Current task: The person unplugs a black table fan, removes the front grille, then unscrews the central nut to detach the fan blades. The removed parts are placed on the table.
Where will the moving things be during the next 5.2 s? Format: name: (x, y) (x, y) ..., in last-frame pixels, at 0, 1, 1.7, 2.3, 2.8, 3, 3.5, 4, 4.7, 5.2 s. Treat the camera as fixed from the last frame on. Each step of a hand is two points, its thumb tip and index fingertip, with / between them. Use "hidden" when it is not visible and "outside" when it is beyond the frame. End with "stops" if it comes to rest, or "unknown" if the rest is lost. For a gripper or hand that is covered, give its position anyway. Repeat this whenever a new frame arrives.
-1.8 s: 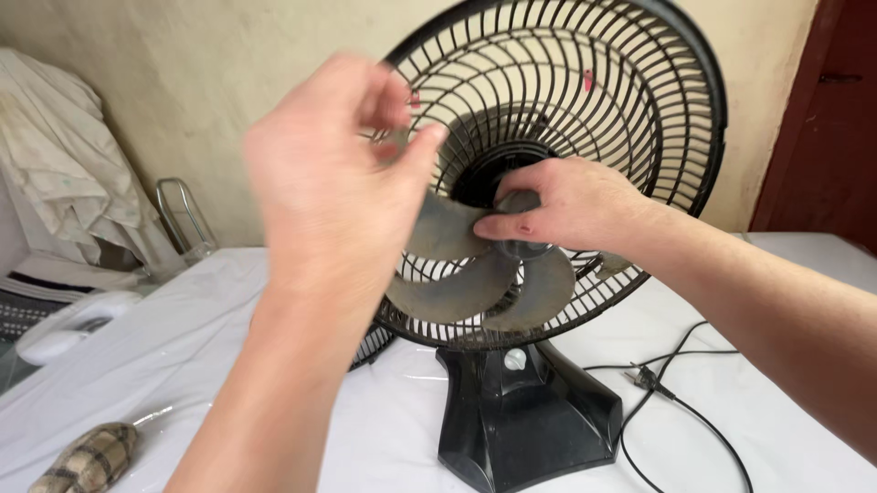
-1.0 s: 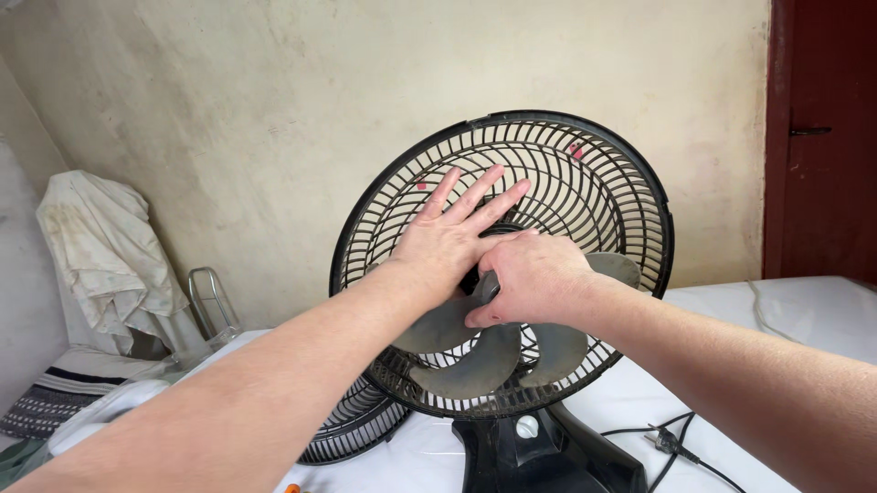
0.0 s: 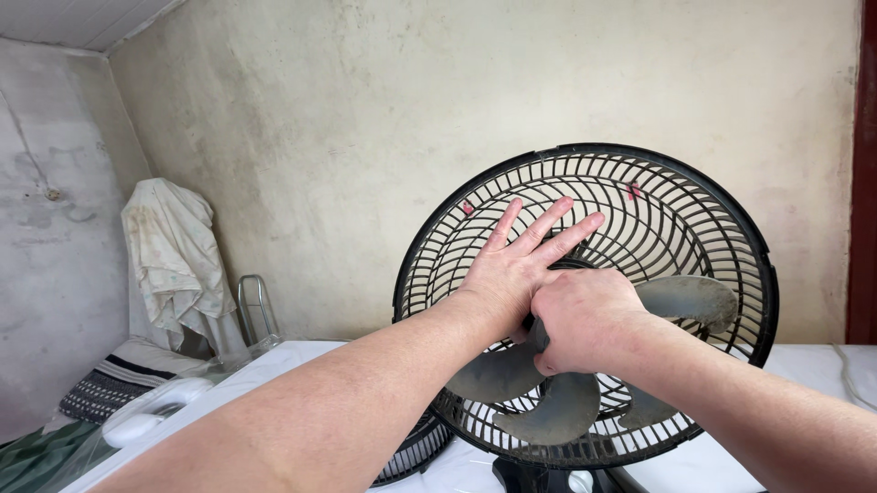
grey fan blade propeller: (559, 336) (555, 338) (557, 337) (559, 336) (547, 320) stops
small grey blade nut: hidden (568, 337) (569, 333) (570, 326) (557, 319) (553, 323) stops
left hand: (516, 344)/(590, 273) (531, 392)/(510, 350) (520, 411)/(508, 340) (512, 393)/(509, 332) (511, 381)/(503, 325) (512, 383)/(504, 324) (516, 383)/(506, 323) (515, 385)/(509, 324) stops
right hand: (553, 371)/(556, 332) (563, 337)/(565, 376) (569, 322)/(551, 348) (555, 325)/(559, 348) (554, 330)/(566, 353) (552, 337)/(573, 354) (550, 339)/(571, 349) (549, 350)/(572, 354) (548, 344)/(567, 359) (544, 353)/(558, 358)

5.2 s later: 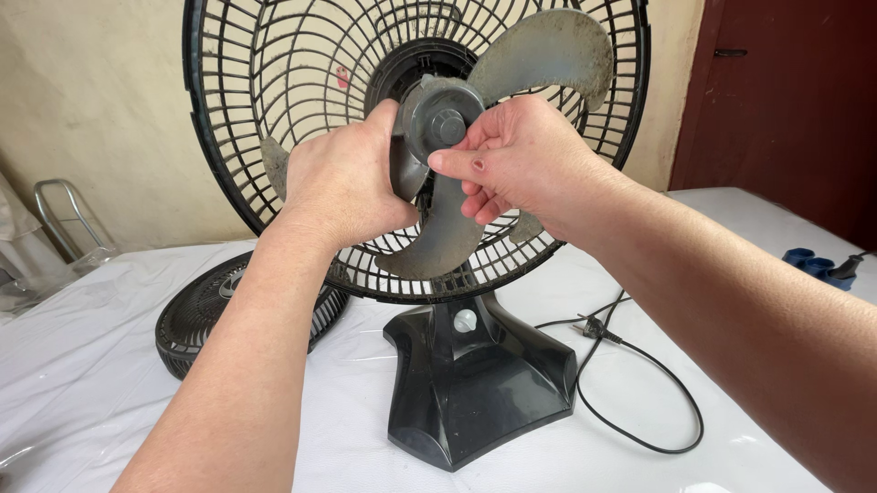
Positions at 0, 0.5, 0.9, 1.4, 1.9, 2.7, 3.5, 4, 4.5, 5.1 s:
grey fan blade propeller: (440, 129) (439, 131) (443, 130) (441, 132) (440, 135) (447, 136) (445, 137) (452, 148) (454, 148) (461, 149)
small grey blade nut: (448, 127) (447, 128) (451, 130) (449, 132) (451, 137) (457, 139) (467, 140) (464, 156) (459, 150) (472, 153)
left hand: (404, 222)/(390, 141) (398, 220)/(387, 140) (399, 222)/(392, 130) (397, 224)/(391, 138) (396, 226)/(393, 145) (401, 222)/(395, 144) (413, 208)/(399, 152) (408, 219)/(401, 159) (421, 227)/(406, 163) (355, 269)/(371, 192)
right hand: (436, 160)/(453, 172) (430, 154)/(461, 184) (464, 101)/(422, 162) (463, 116)/(428, 147) (453, 117)/(438, 171) (451, 120)/(460, 176) (454, 124)/(477, 176) (459, 162)/(506, 180) (470, 182)/(476, 139) (491, 170)/(476, 140)

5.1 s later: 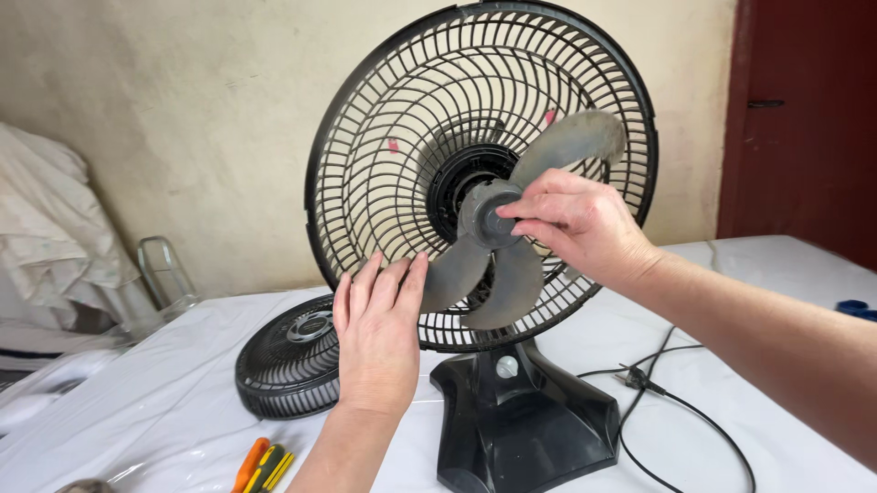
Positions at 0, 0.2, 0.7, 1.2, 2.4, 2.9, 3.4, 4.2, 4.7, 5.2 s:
grey fan blade propeller: (493, 216) (493, 216) (494, 213) (500, 218) (495, 220) (494, 217) (490, 218) (501, 223) (535, 223) (532, 238)
small grey blade nut: (502, 220) (512, 222) (532, 221) (553, 227) (558, 227) (552, 225) (545, 229) (614, 207) (672, 229) (613, 298)
left hand: (409, 314)/(421, 253) (397, 319)/(417, 261) (434, 325)/(447, 258) (419, 316)/(448, 252) (416, 310)/(449, 254) (419, 310)/(450, 254) (419, 308)/(446, 254) (461, 333)/(462, 277) (553, 294)/(542, 270) (537, 284)/(551, 281)
right hand: (518, 233)/(504, 211) (524, 233)/(505, 212) (522, 226)/(504, 207) (539, 228)/(510, 215) (529, 238)/(510, 217) (525, 235)/(520, 212) (518, 237)/(505, 212) (582, 198)/(569, 223) (618, 213)/(582, 236) (568, 282)/(553, 282)

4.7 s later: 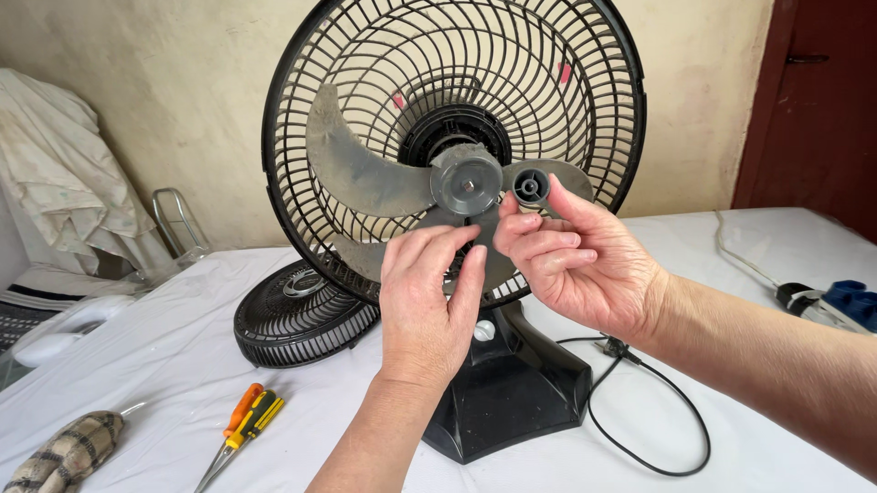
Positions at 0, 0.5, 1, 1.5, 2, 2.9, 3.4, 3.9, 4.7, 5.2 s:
grey fan blade propeller: (466, 182) (463, 198) (463, 198) (463, 198) (463, 198) (463, 198) (463, 198) (467, 198) (453, 197) (456, 197)
small grey blade nut: (530, 186) (481, 250) (406, 313) (372, 406) (332, 408) stops
left hand: (482, 254)/(474, 230) (471, 244)/(493, 243) (427, 333)/(437, 332) outside/(390, 471) (362, 485)/(345, 446) (366, 476)/(355, 438) (416, 386)/(411, 373) (406, 247)/(409, 251) (466, 221)/(430, 217) (471, 219)/(434, 224)
right hand: (553, 175)/(514, 197) (503, 243)/(492, 243) (425, 317)/(419, 285) (388, 408)/(386, 383) (345, 413)/(344, 393) (395, 415)/(386, 371) (481, 308)/(484, 308) (502, 205)/(508, 164) (470, 215)/(463, 185) (472, 213)/(464, 180)

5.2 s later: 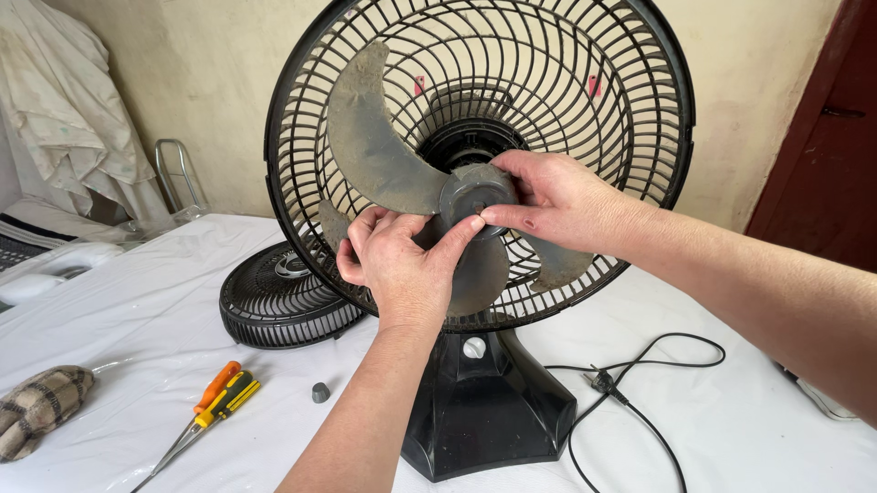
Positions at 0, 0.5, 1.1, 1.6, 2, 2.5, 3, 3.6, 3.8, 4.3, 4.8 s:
left hand: (486, 227)/(446, 224) (488, 223)/(444, 218) (486, 234)/(423, 183) (400, 227)/(299, 184) (368, 211)/(349, 195) (301, 207)/(389, 184) (409, 191)/(425, 196) (405, 189)/(406, 181) (404, 192)/(412, 180) (346, 254)/(366, 269) (493, 258)/(454, 166)
right hand: (488, 221)/(485, 184) (482, 215)/(486, 181) (488, 215)/(483, 165) (486, 223)/(499, 171) (478, 217)/(488, 154) (487, 214)/(477, 173) (519, 126)/(476, 161) (519, 119)/(482, 148) (514, 119)/(479, 158) (475, 218)/(501, 168) (515, 159)/(498, 180)

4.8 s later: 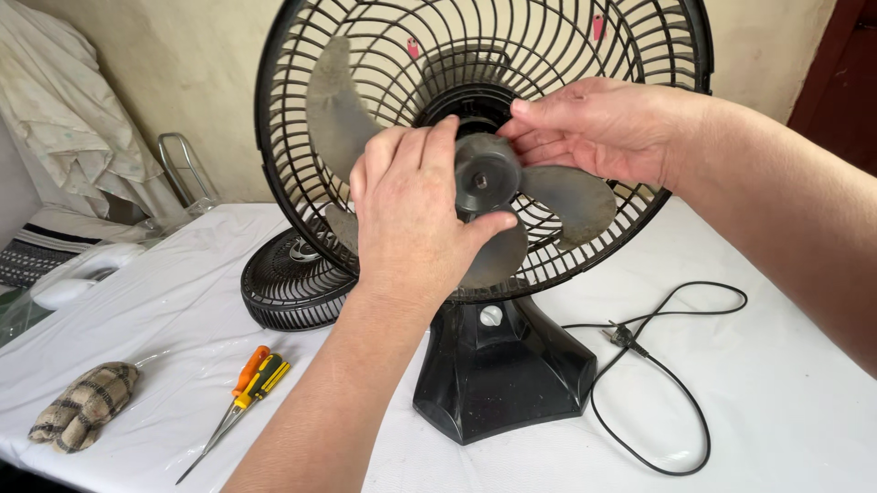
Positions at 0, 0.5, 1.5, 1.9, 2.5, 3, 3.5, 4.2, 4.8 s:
grey fan blade propeller: (482, 175) (476, 183) (456, 189) (454, 189) (449, 185) (456, 174) (458, 168) (453, 174) (448, 174)
left hand: (500, 222)/(447, 125) (487, 228)/(449, 143) (461, 231)/(436, 153) (471, 229)/(426, 157) (475, 218)/(416, 162) (469, 217)/(418, 169) (459, 195)/(434, 175) (468, 206)/(436, 172) (468, 210)/(439, 172)
right hand: (515, 111)/(500, 137) (524, 138)/(502, 151) (485, 157)/(467, 179) (485, 158)/(471, 186) (475, 123)/(461, 184) (488, 164)/(489, 136) (471, 201)/(506, 142) (461, 196)/(494, 150) (457, 202)/(495, 148)

